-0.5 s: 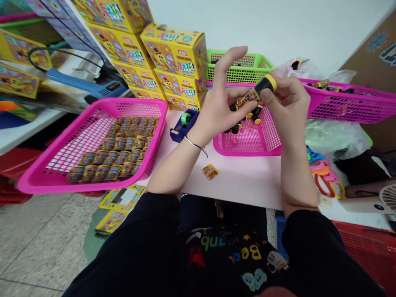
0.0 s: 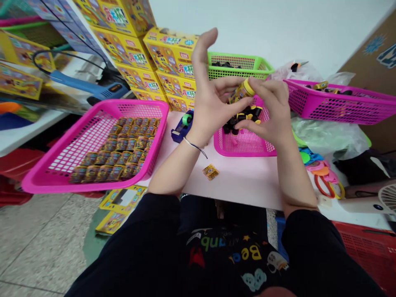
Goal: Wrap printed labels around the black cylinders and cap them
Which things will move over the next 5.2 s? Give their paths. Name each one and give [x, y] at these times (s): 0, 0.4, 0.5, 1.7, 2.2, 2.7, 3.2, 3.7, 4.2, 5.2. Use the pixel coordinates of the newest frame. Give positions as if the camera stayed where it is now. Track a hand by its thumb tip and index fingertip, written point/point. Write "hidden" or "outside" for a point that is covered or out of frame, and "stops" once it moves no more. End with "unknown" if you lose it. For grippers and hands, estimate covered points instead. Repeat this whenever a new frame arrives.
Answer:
black cylinder with yellow cap: [243, 91] [238, 104] [238, 104] hidden hidden hidden hidden hidden hidden hidden
yellow printed label sleeve: [239, 94] [235, 109] [235, 110] hidden hidden hidden hidden hidden hidden hidden
black cylinder with yellow cap: hidden hidden hidden hidden [255, 103] [267, 98] [270, 100] [263, 104] [260, 102] [272, 96]
yellow printed label sleeve: hidden hidden hidden hidden [210, 172] [214, 171] [213, 170] [214, 171] [231, 111] [250, 109]
right hand: [237, 114]/[240, 83] [233, 121]/[227, 100] [233, 121]/[225, 102] unknown

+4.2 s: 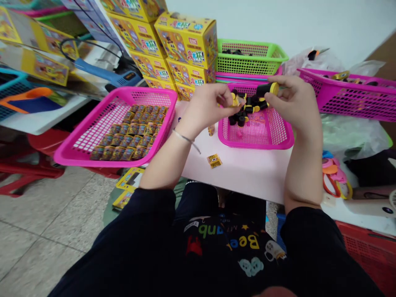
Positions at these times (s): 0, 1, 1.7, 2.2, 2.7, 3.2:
black cylinder with yellow cap: [267, 91] [275, 80] [280, 79] [265, 82] [260, 98] [248, 97]
yellow printed label sleeve: [235, 100] [255, 98] [254, 85] [253, 84] [257, 100] [247, 102]
left hand: [235, 108]/[227, 108] [254, 107]/[253, 41] [267, 86]/[254, 19] [256, 66]/[268, 15] [264, 67]/[272, 87] [269, 97]/[267, 67]
right hand: [264, 96]/[263, 80] [288, 77]/[288, 62] [283, 86]/[297, 62] [265, 103]/[285, 69] unknown

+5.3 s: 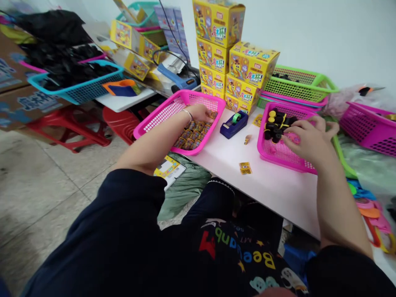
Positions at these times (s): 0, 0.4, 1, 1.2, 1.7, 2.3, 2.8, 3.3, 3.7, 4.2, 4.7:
black cylinder with yellow cap: hidden hidden [274, 140] [286, 129] [327, 110] [339, 114] [335, 115] [312, 114] [312, 104] [300, 118] [302, 127]
yellow printed label sleeve: hidden hidden hidden [247, 167] [296, 124] [311, 124] [311, 116] [309, 114] [306, 106] [296, 122] [296, 130]
left hand: [215, 122]/[211, 119] [236, 123]/[235, 118] unknown
right hand: [284, 133]/[285, 132] [277, 142]/[275, 129] [266, 141]/[268, 136] [276, 134]/[276, 127] [323, 111]/[329, 105] [349, 107]/[349, 108] [332, 115]/[343, 109] [321, 119]/[324, 110] [294, 123]/[318, 98] [286, 131]/[298, 111] [282, 143]/[299, 123]

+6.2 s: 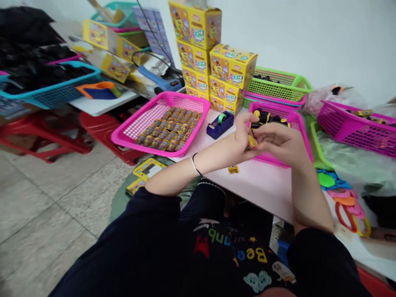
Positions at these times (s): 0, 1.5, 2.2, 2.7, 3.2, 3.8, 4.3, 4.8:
black cylinder with yellow cap: hidden hidden [275, 147] [296, 128] [297, 117] [313, 109] [303, 116] [293, 117]
yellow printed label sleeve: hidden hidden [235, 170] [234, 170] [253, 128] [290, 118] [284, 119] [283, 118]
left hand: [257, 150]/[258, 121] [196, 121]/[192, 121] [233, 175]/[235, 172] [230, 170]/[230, 171] [261, 133]/[258, 128] [276, 123]/[295, 94] [287, 125]/[302, 89] [288, 124]/[302, 94]
right hand: [255, 152]/[251, 134] [264, 130]/[265, 127] [272, 154]/[271, 147] [295, 127]/[294, 124] [303, 106]/[299, 104] [326, 101]/[314, 96] [294, 121]/[296, 106] [287, 120]/[293, 108]

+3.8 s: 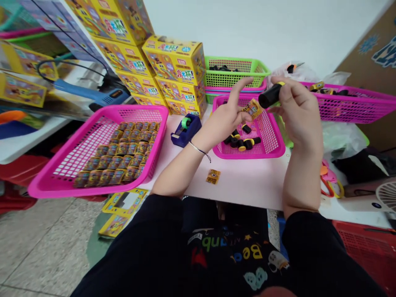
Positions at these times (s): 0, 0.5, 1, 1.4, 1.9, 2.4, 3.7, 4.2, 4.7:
black cylinder with yellow cap: [271, 95] [262, 106] [254, 108] [238, 101] [239, 111] [238, 119] [135, 122] hidden hidden
yellow printed label sleeve: [252, 109] [246, 112] [244, 111] [235, 105] [238, 117] [235, 124] [136, 123] hidden hidden
left hand: [239, 117]/[251, 81] [250, 117]/[254, 74] [250, 116]/[255, 81] [246, 102]/[227, 48] [250, 119]/[247, 85] [259, 135]/[264, 92] [149, 133]/[142, 122] [154, 137]/[152, 131] unknown
right hand: [280, 85]/[269, 80] [254, 113]/[252, 96] [248, 113]/[251, 98] [230, 128]/[233, 99] [234, 124]/[234, 106] [229, 136]/[226, 117] [241, 122]/[241, 115] [246, 127]/[246, 128] [249, 147]/[251, 143]

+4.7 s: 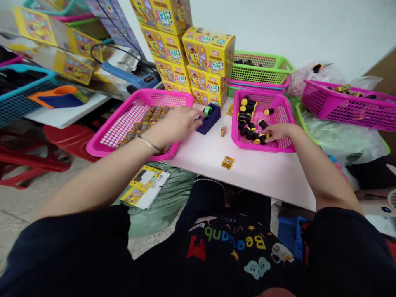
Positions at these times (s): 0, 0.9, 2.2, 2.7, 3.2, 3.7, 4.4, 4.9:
black cylinder with yellow cap: [264, 138] [277, 103] [289, 92] [286, 96] [277, 102] [272, 85] [260, 105] [265, 105]
yellow printed label sleeve: hidden [230, 162] [272, 103] [272, 103] [270, 104] [268, 88] [256, 110] [262, 110]
right hand: [262, 141]/[265, 139] [270, 110]/[272, 97] [299, 85]/[299, 96] [287, 100]/[288, 98] [286, 101]/[284, 102] [260, 112]/[276, 78] [253, 119]/[256, 105] [253, 122]/[256, 108]

